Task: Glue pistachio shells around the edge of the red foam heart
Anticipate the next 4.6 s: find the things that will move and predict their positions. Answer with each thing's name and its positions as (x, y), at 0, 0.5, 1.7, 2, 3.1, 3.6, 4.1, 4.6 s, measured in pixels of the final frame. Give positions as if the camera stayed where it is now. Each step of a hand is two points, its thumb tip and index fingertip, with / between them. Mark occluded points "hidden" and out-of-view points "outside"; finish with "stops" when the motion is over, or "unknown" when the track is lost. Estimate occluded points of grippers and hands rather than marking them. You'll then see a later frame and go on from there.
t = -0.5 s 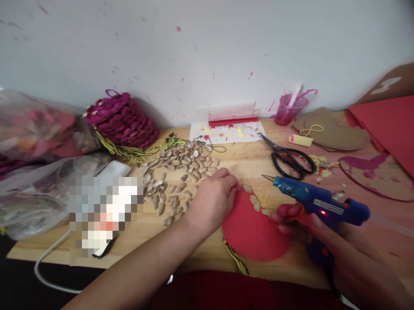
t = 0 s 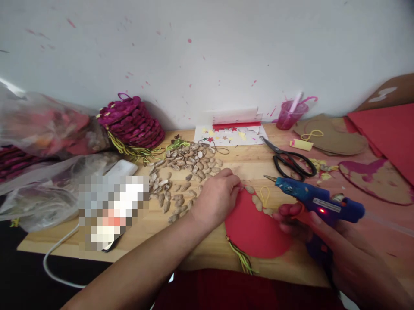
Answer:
blue hot glue gun: (321, 203) (321, 203) (370, 231) (366, 226) (336, 217) (340, 218) (334, 217) (326, 214)
red foam heart with shells and tassel: (256, 226) (256, 226) (259, 241) (248, 253) (261, 233) (257, 230) (189, 276) (214, 235)
left hand: (237, 186)/(240, 193) (237, 186)/(241, 191) (221, 197)/(214, 206) (171, 198)/(176, 185) (251, 261)/(247, 213) (213, 217)/(210, 218) (190, 185)/(189, 168) (201, 259)/(220, 253)
right hand: (302, 209)/(291, 209) (303, 209)/(293, 211) (345, 232)/(324, 229) (344, 230)/(322, 224) (315, 223)/(299, 216) (321, 224)/(305, 218) (311, 221)/(300, 220) (308, 222)/(297, 224)

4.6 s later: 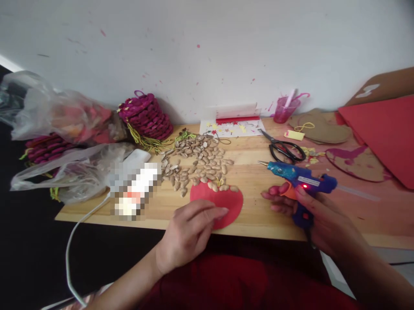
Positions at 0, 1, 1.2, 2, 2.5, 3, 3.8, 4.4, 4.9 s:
blue hot glue gun: (304, 181) (319, 198) (341, 203) (328, 197) (318, 186) (301, 211) (309, 196) (318, 215) (320, 219)
red foam heart with shells and tassel: (217, 203) (245, 222) (260, 215) (256, 218) (260, 229) (256, 223) (261, 222) (260, 228) (260, 233)
left hand: (208, 218)/(223, 211) (224, 216)/(217, 187) (244, 207)/(240, 176) (240, 198)/(237, 167) (253, 205)/(252, 175) (234, 180)/(233, 157) (235, 186)/(252, 173) (257, 178)/(258, 183) (249, 183)/(248, 184)
right hand: (291, 187)/(284, 191) (307, 203)/(295, 206) (327, 208)/(311, 209) (318, 205)/(300, 203) (311, 193)/(295, 195) (299, 218)/(279, 222) (302, 202)/(280, 199) (310, 224)/(282, 219) (314, 228)/(282, 222)

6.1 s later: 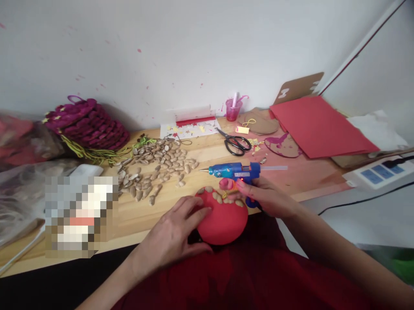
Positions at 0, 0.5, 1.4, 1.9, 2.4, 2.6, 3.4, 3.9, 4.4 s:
blue hot glue gun: (239, 173) (258, 162) (255, 175) (244, 181) (272, 166) (267, 165) (264, 158) stops
red foam heart with shells and tassel: (221, 218) (219, 202) (218, 189) stops
left hand: (210, 248)/(212, 210) (209, 220)/(210, 204) (189, 203)/(190, 203) (151, 191)/(158, 191) (151, 198)/(154, 190) (148, 192)/(153, 184) (166, 174)/(170, 167) (193, 165)/(197, 163) (178, 160)/(182, 159)
right hand: (237, 183)/(227, 184) (249, 169)/(244, 172) (250, 179)/(240, 185) (239, 186)/(229, 193) (265, 169)/(259, 174) (258, 167)/(257, 173) (261, 161)/(253, 166) (258, 162)/(249, 165) (258, 161)/(249, 164)

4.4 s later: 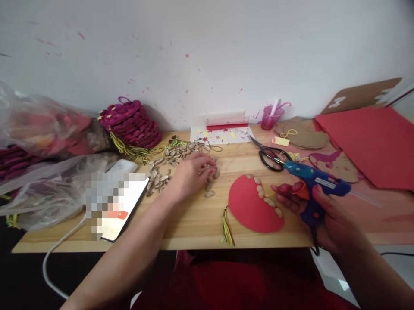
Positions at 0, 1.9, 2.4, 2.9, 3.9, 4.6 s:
blue hot glue gun: (318, 181) (314, 183) (313, 180) (320, 182) (351, 181) (336, 181)
left hand: (211, 168)/(214, 168) (171, 195)/(174, 194) (179, 197)/(182, 201) (183, 193)/(188, 194) (256, 131)/(251, 142) (174, 163)/(182, 161)
right hand: (313, 185)/(296, 186) (302, 183)/(305, 190) (304, 186)/(305, 186) (310, 184)/(304, 191) (352, 187)/(325, 187) (320, 182)/(315, 181)

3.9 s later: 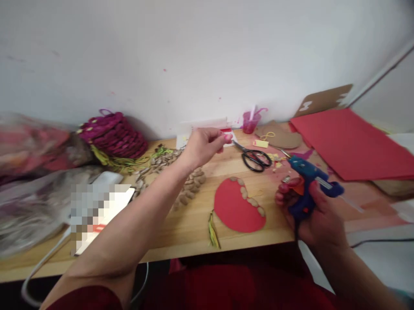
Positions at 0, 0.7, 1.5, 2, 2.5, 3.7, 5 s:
blue hot glue gun: (312, 177) (303, 177) (300, 175) (299, 175) stops
left hand: (231, 137)/(229, 146) (158, 171)/(167, 169) (168, 170)/(172, 163) (172, 169)/(174, 162) (169, 165)/(170, 161) (159, 167)/(163, 167) (160, 174)/(163, 174)
right hand: (312, 182)/(295, 184) (291, 179)/(287, 178) (291, 179)/(287, 181) (290, 178)/(286, 179) (287, 182)/(287, 177) (286, 179)/(285, 182) (287, 179)/(286, 181)

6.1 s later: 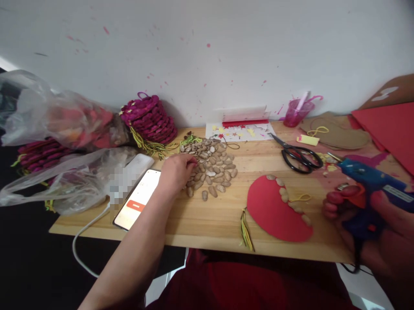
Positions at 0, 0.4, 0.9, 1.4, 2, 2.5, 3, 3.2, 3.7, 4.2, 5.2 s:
blue hot glue gun: (376, 182) (379, 182) (378, 183) (379, 183) (380, 185) (382, 186) (386, 188) (388, 188) (386, 187) (394, 189) (386, 193)
pistachio shell: hidden hidden hidden (206, 159) hidden hidden hidden hidden hidden hidden (247, 212)
left hand: (193, 164)/(196, 164) (194, 159)/(194, 162) (207, 165)/(210, 164) (207, 162)/(208, 157) (225, 208)/(229, 206) (228, 207)/(228, 210) (226, 207)/(227, 211) (225, 206)/(226, 211) (222, 209)/(225, 214) (223, 209)/(223, 211) (250, 217)/(241, 211)
right hand: (355, 192)/(355, 190) (357, 189)/(355, 189) (365, 188)/(354, 191) (363, 187)/(349, 192) (367, 188)/(353, 191) (368, 190)/(353, 192) (371, 191)/(353, 194) (373, 191)/(354, 195) (367, 191)/(353, 194) (388, 194)/(353, 198) (396, 205)/(390, 179)

